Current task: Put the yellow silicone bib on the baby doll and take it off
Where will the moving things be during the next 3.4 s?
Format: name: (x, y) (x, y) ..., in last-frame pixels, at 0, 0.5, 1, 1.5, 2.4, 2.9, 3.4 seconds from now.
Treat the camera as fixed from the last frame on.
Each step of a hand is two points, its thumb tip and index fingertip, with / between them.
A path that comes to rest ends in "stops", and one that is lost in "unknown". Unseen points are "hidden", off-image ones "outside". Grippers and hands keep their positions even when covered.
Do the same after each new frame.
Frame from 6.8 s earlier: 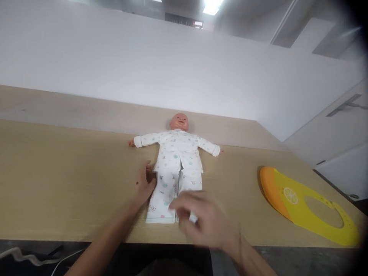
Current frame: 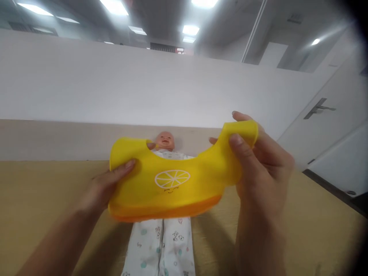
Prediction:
yellow silicone bib: (173, 184) (171, 165) (168, 160) (167, 156) (164, 163) stops
left hand: (136, 157)/(137, 146) (147, 144)/(149, 133) (148, 138)/(150, 129) (150, 137)/(152, 139) (152, 146)/(151, 150) (153, 145)/(154, 148) (151, 142)/(158, 144)
right hand: (234, 138)/(229, 129) (220, 133)/(219, 140) (207, 131)/(207, 140) (194, 130)/(197, 138) (181, 145)/(182, 146) (177, 146)/(178, 149) (171, 141)/(168, 146)

